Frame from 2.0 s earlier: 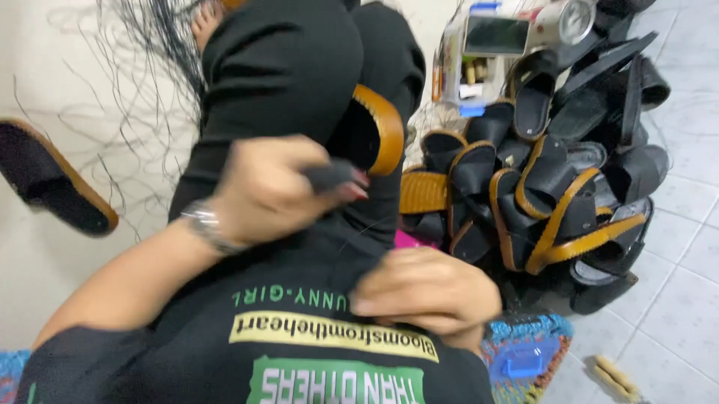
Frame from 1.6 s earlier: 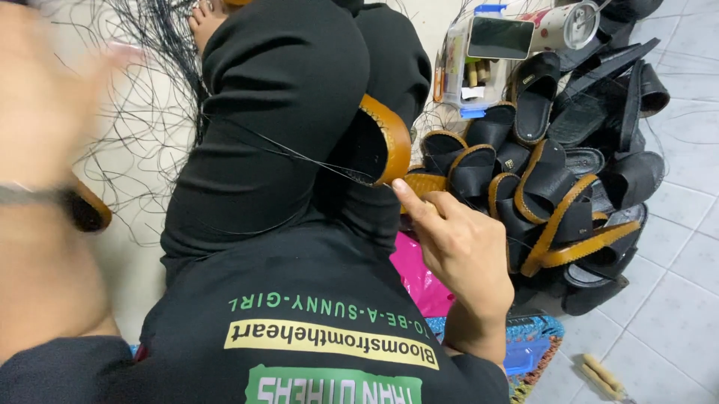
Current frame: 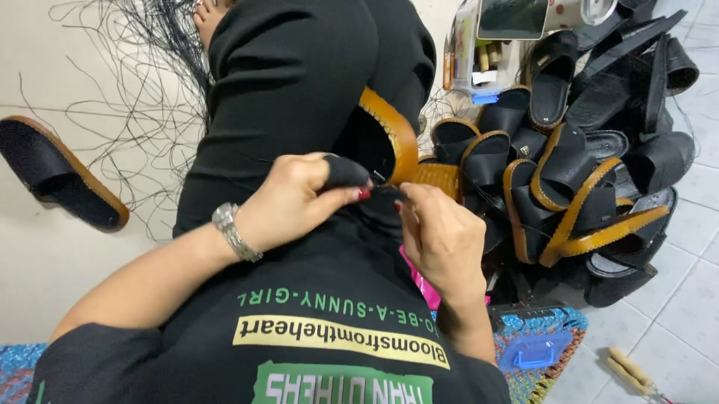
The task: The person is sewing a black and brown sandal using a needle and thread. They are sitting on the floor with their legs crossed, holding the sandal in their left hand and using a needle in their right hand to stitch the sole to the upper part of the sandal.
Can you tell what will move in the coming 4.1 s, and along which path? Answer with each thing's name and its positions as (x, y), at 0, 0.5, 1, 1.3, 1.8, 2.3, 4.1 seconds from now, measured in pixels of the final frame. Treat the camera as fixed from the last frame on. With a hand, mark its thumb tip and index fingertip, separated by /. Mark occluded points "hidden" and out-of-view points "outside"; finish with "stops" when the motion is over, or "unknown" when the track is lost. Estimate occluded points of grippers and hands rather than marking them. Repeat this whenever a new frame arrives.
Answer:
wooden-handled sewing awl: (400, 193) (409, 201) (421, 209) (423, 211) (405, 190) (395, 193) (687, 308)
black sewing thread: (380, 189) (386, 199) (342, 170) (241, 153) (305, 169) (369, 185) (299, 139)
left hand: (356, 189)/(363, 175) (374, 207)/(384, 193) (318, 185)/(306, 165) (367, 194)/(392, 132) (389, 170)/(382, 142) (357, 191)/(364, 180) (40, 29)/(47, 34)
right hand: (403, 202)/(400, 185) (419, 208)/(408, 183) (422, 212)/(397, 188) (414, 211)/(396, 183) (403, 198)/(408, 179) (401, 208)/(395, 193) (683, 282)/(695, 292)

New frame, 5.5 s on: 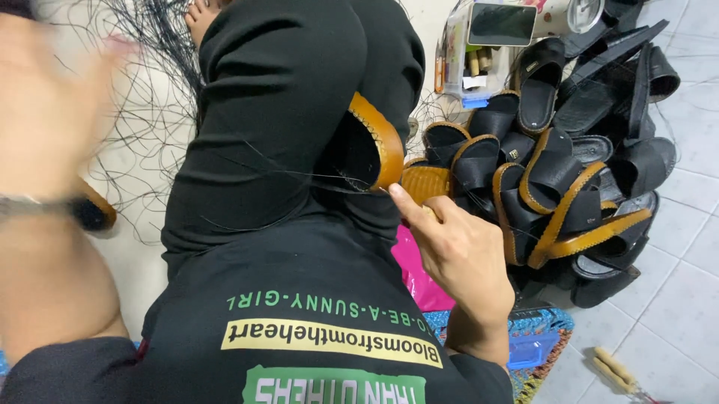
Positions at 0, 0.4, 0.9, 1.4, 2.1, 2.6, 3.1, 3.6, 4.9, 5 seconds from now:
black sandal with tan sole: (371, 144) (388, 137) (384, 131) (380, 144) (375, 144) (378, 151) (371, 150) stops
wooden-handled sewing awl: (425, 211) (431, 209) (404, 190) (407, 204) (450, 233) (375, 241) (418, 245) (445, 268) (420, 193) (422, 195)
black sewing thread: hidden hidden hidden (379, 191) (398, 218) (364, 212) (344, 179) (385, 214) (376, 188) (386, 172)
right hand: (411, 212)/(396, 185) (427, 224)/(406, 179) (403, 208)/(402, 171) (409, 212)/(404, 193) (411, 233)/(414, 232) (367, 217)/(363, 206) (384, 229)/(400, 209) (415, 257)/(400, 256) (381, 178)/(386, 172) (387, 175)/(386, 176)

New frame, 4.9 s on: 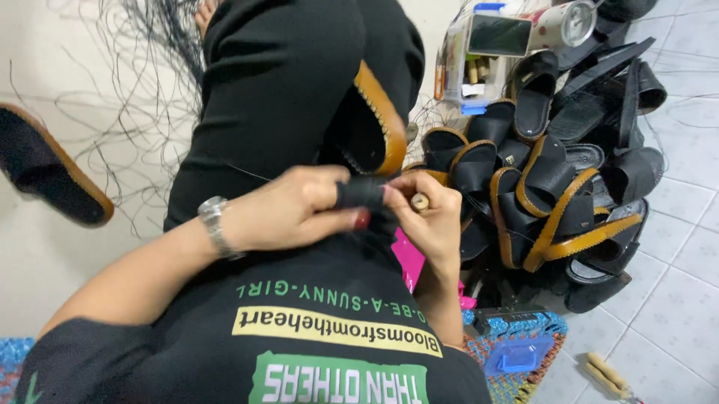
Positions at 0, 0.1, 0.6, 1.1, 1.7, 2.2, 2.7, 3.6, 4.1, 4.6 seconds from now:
black sandal with tan sole: (371, 126) (371, 126) (381, 119) (373, 129) (387, 134) (392, 132) (382, 131) (372, 128) (366, 138) (362, 131)
wooden-handled sewing awl: (419, 202) (420, 204) (424, 198) (415, 201) (425, 206) (401, 179) (401, 194) (430, 227) (431, 233) (647, 299)
black sewing thread: (376, 196) (387, 181) (385, 169) (309, 154) (251, 143) (271, 151) (296, 160) (389, 207) (369, 196) (304, 151)
left hand: (352, 216)/(343, 211) (348, 177)/(328, 188) (379, 148)/(341, 164) (45, 65)/(31, 54) (380, 165)/(352, 158) (377, 177)/(363, 151) (369, 195)/(368, 209) (376, 190)/(386, 143) (349, 199)/(347, 195) (54, 28)/(45, 45)
right hand: (382, 187)/(386, 181) (387, 184)/(386, 185) (392, 173)/(391, 178) (412, 210)/(402, 182) (420, 215)/(402, 175) (404, 191)/(400, 171) (409, 211)/(404, 196) (391, 229)/(397, 225) (401, 231)/(392, 227) (647, 278)/(682, 291)

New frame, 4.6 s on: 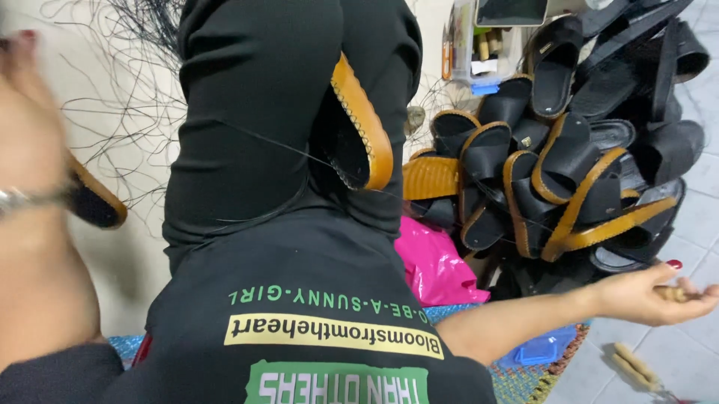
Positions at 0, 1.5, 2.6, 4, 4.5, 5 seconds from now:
black sandal with tan sole: (355, 126) (355, 126) (368, 115) (352, 127) (351, 121) (349, 119)
wooden-handled sewing awl: (674, 294) (415, 192) (382, 170) (427, 229) (404, 224) (636, 244)
black sewing thread: (286, 148) (289, 153) hidden (378, 204) (365, 200) (286, 155)
left hand: (26, 37)/(23, 55) (181, 105)/(101, 83) (371, 180)/(352, 134) (358, 189)/(365, 159) (339, 202)/(337, 194) unknown
right hand: (675, 271)/(716, 287) (402, 199)/(382, 172) (389, 192)/(381, 170) (384, 230)/(390, 224) (370, 214)/(361, 204) (638, 231)/(659, 218)

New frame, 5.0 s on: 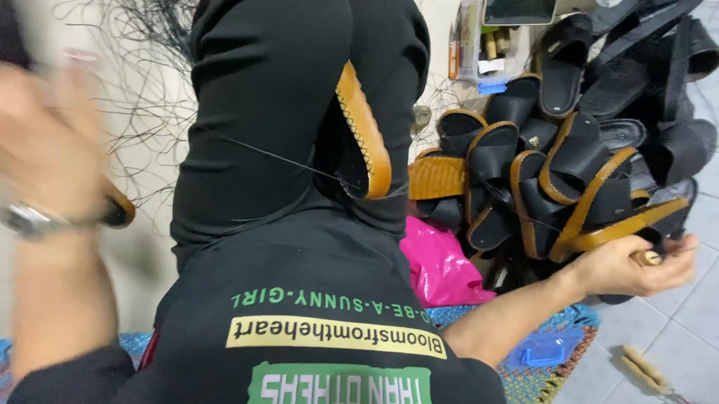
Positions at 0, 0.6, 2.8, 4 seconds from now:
wooden-handled sewing awl: (647, 258) (631, 259) (420, 208) (383, 197)
black sewing thread: (292, 162) (346, 184) (303, 172) (346, 201)
right hand: (649, 244)/(671, 232) (614, 230)/(614, 229) (409, 216)/(390, 190) (386, 221)/(377, 195)

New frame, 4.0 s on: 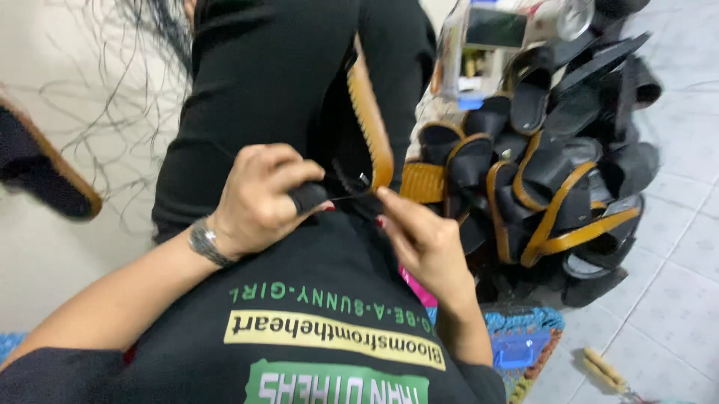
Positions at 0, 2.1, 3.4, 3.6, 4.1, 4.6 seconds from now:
black sandal with tan sole: (357, 121) (357, 121) (370, 89) (370, 89) (370, 89) (368, 100)
wooden-handled sewing awl: (380, 196) (592, 210) (406, 188) (406, 191) (408, 200) hidden
black sewing thread: (346, 198) (271, 160) (368, 167) (334, 230) (315, 159) (243, 131)
left hand: (344, 197)/(339, 182) (52, 89)/(45, 92) (360, 149)/(321, 158) (362, 191)/(321, 191) (310, 172)/(273, 93) (368, 173)/(365, 136)
right hand: (381, 220)/(374, 193) (578, 205)/(610, 201) (373, 177)/(374, 180) (362, 254)/(341, 254) (401, 206)/(385, 179) (395, 207)/(380, 173)

